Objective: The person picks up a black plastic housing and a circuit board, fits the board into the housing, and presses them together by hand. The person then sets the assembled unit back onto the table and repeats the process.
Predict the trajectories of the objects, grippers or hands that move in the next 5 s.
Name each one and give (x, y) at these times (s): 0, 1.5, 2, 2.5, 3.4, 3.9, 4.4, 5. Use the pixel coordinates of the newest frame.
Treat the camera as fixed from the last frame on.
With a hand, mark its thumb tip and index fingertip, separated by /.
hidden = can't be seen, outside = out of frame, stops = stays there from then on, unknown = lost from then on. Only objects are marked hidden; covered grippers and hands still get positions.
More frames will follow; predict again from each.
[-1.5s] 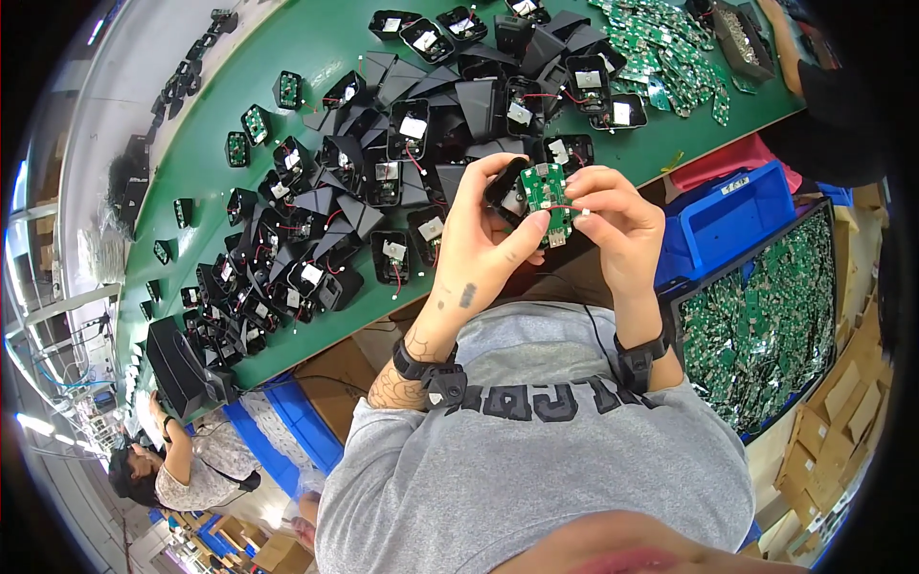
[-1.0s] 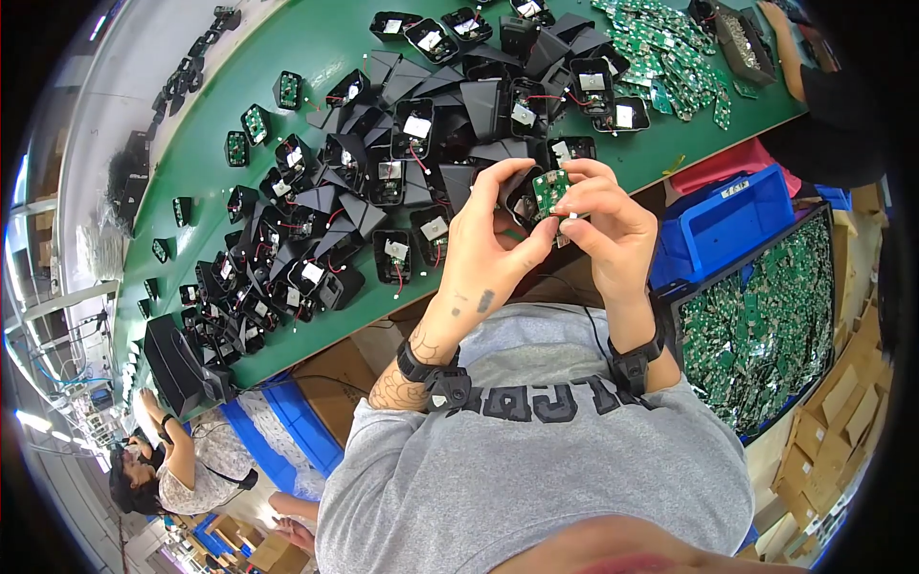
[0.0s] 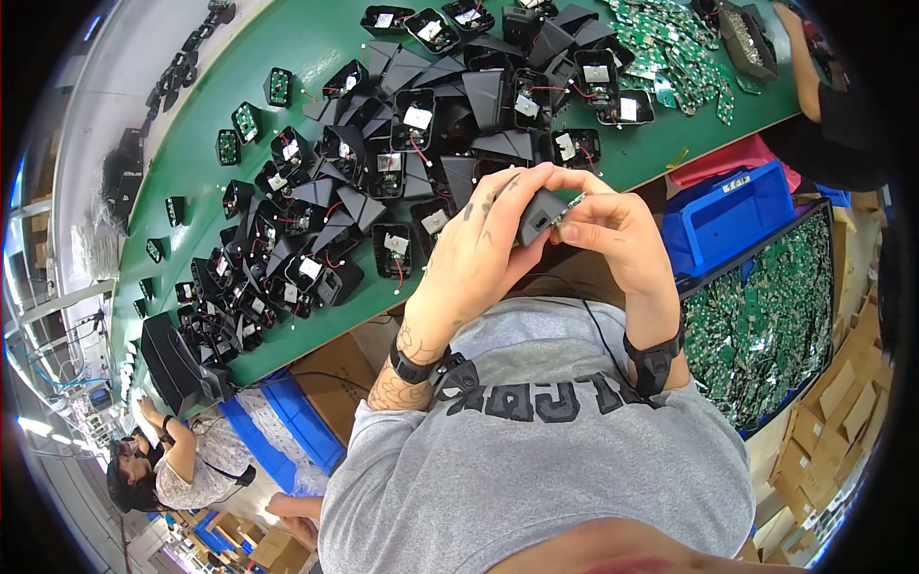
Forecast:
black plastic housing: (538, 217) (543, 217) (552, 219) (568, 212) (308, 71) (300, 73) (275, 82) (275, 82)
green circuit board: (567, 210) (561, 237) (555, 217) (568, 209) (309, 67) (302, 70) (280, 80) (280, 80)
black plastic housing: (386, 20) (386, 20) (386, 20) (386, 20) (386, 20) (325, 7) (510, 155) (513, 164)
green circuit board: hidden hidden hidden hidden hidden (625, 92) (556, 249) (547, 237)
left hand: (540, 234)/(542, 162) (543, 231)/(556, 186) (565, 239)/(551, 168) (556, 236)/(554, 173) (318, 70)/(298, 65) (334, 18)/(320, 10) (498, 138)/(501, 105) (507, 151)/(507, 116)
right hand: (564, 236)/(559, 235) (571, 229)/(575, 210) (562, 220)/(573, 180) (565, 219)/(552, 174) (686, 98)/(693, 91) (661, 100)/(652, 84) (585, 244)/(584, 227) (574, 232)/(571, 215)

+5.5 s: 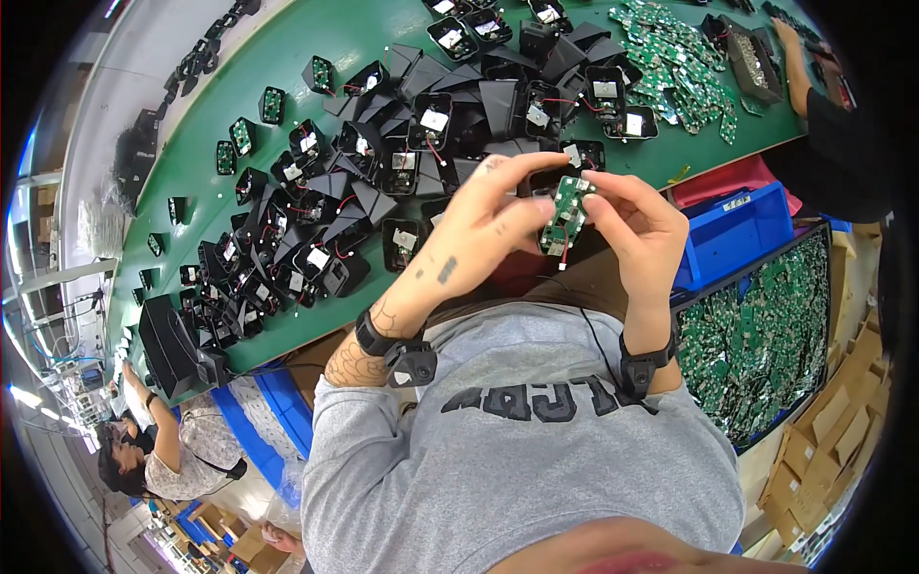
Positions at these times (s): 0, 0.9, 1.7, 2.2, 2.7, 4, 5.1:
black plastic housing: (549, 194) (533, 193) (521, 192) (522, 186) (524, 188) (546, 188) (553, 199)
green circuit board: (566, 215) (545, 189) (544, 197) (552, 186) (554, 187) (573, 197) (558, 202)
left hand: (543, 218)/(555, 159) (548, 222)/(510, 153) (557, 226)/(540, 155) (552, 223)/(537, 152) (556, 220)/(540, 154) (541, 205)/(543, 152) (561, 225)/(549, 152)
right hand: (591, 203)/(588, 178) (577, 195)/(575, 187) (559, 209)/(555, 212) (557, 202)/(551, 198) (559, 198)/(553, 197) (587, 198)/(583, 187) (577, 212)/(584, 179)

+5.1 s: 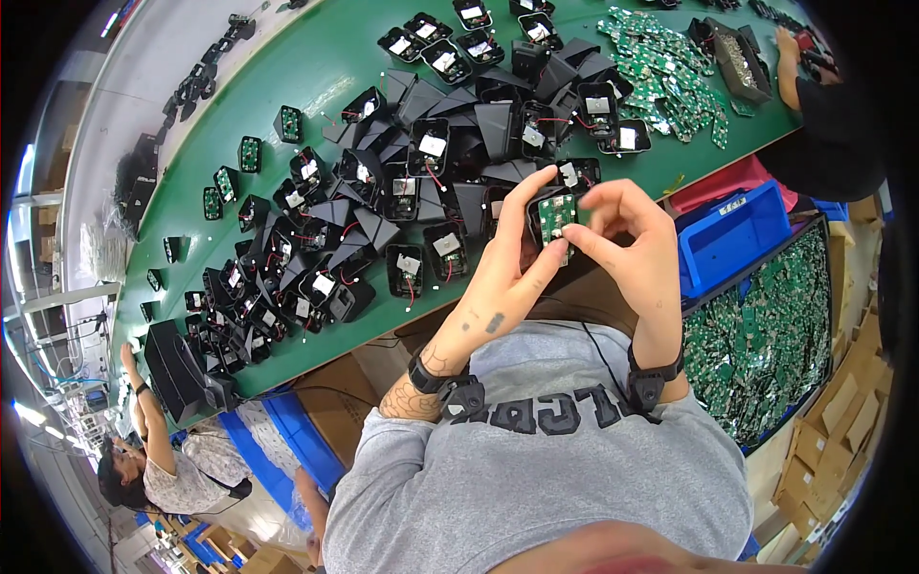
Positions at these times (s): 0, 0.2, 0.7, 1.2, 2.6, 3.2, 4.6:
black plastic housing: (553, 221) (557, 223) (561, 220) (554, 200) hidden (294, 35) (294, 35)
green circuit board: (557, 222) (561, 223) (563, 219) (553, 203) hidden (295, 39) (295, 39)
black plastic housing: (401, 44) (401, 44) (401, 44) (401, 44) (401, 44) (408, 40) (506, 76)
green circuit board: hidden hidden hidden hidden hidden (615, 31) (518, 61)
left hand: (562, 245)/(547, 174) (568, 249)/(545, 165) (565, 253)/(542, 171) (560, 234)/(544, 158) (357, 72)/(343, 53) (400, 30)/(393, 16) (501, 69)/(482, 40)
right hand: (577, 231)/(582, 198) (567, 231)/(560, 182) (567, 226)/(563, 179) (560, 208)/(562, 167) (656, 37)/(661, 30) (643, 45)/(635, 30) (536, 92)/(544, 52)

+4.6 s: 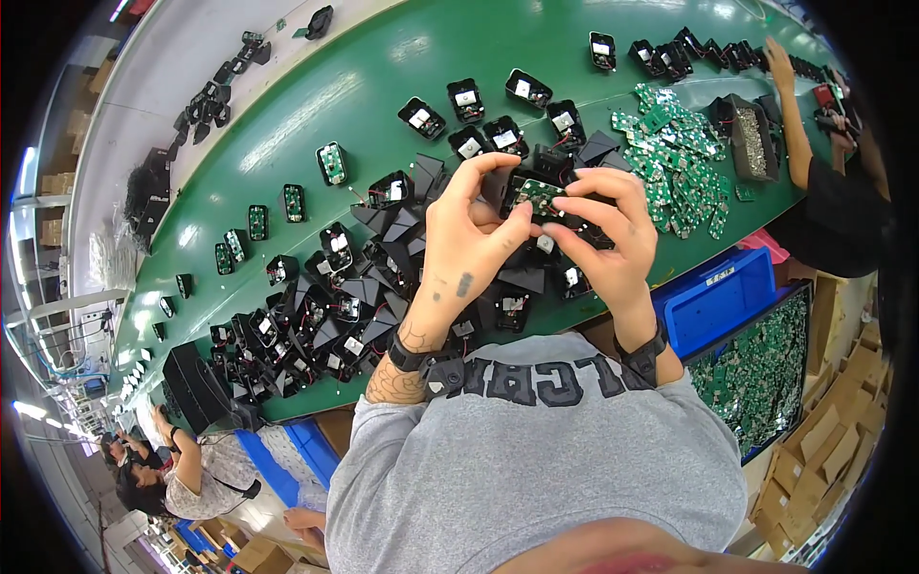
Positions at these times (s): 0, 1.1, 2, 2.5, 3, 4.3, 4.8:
black plastic housing: (528, 194) (537, 210) (537, 204) (532, 218) (541, 217) (541, 225) (548, 228)
green circuit board: (543, 198) (563, 213) (571, 206) (565, 208) (578, 209) (579, 221) (572, 221)
left hand: (526, 207)/(512, 165) (538, 212)/(527, 173) (557, 212)/(534, 177) (548, 222)/(544, 189) (550, 229)/(557, 200) (552, 241)/(561, 215) (555, 240)/(559, 213)
right hand: (554, 228)/(568, 199) (597, 235)/(600, 201) (593, 220)/(601, 208) (575, 230)/(581, 219) (581, 230)/(590, 222) (583, 243)/(589, 235) (577, 233)/(582, 206)

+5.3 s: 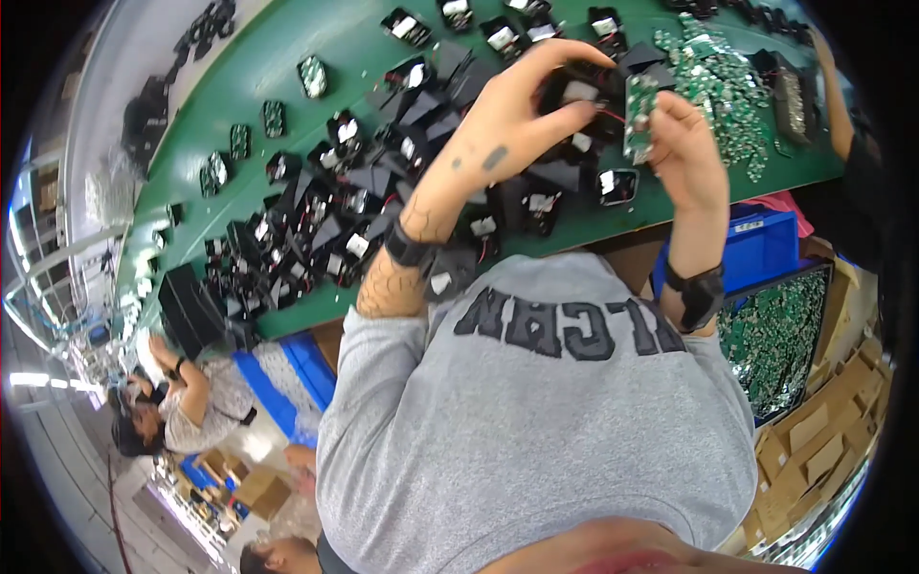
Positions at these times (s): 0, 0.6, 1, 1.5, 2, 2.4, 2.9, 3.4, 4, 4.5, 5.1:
black plastic housing: (577, 98) (560, 95) (604, 102) (596, 105) (622, 124) (607, 121) (616, 121) (618, 195) (589, 318) (303, 54) (348, 58)
green circuit board: (639, 118) (620, 128) (629, 121) (644, 114) (626, 137) (622, 128) (618, 120) (620, 195) (592, 317) (309, 50) (350, 54)
left hand: (595, 118)/(594, 74) (575, 111)/(570, 53) (605, 104)/(608, 76) (614, 123)/(594, 81) (613, 163)/(624, 98) (613, 125)/(616, 87) (617, 151)/(632, 87) (611, 233)/(641, 161) (578, 327)/(609, 327) (312, 56)/(294, 39) (347, 62)/(333, 43)
right hand: (657, 115)/(644, 103) (635, 133)/(632, 121) (637, 126)/(638, 116) (660, 119)/(654, 111) (642, 140)/(644, 127) (636, 134)/(638, 123) (627, 141)/(645, 123) (609, 215)/(622, 150) (587, 331)/(604, 290) (707, 274)/(715, 246) (721, 104)/(716, 83)

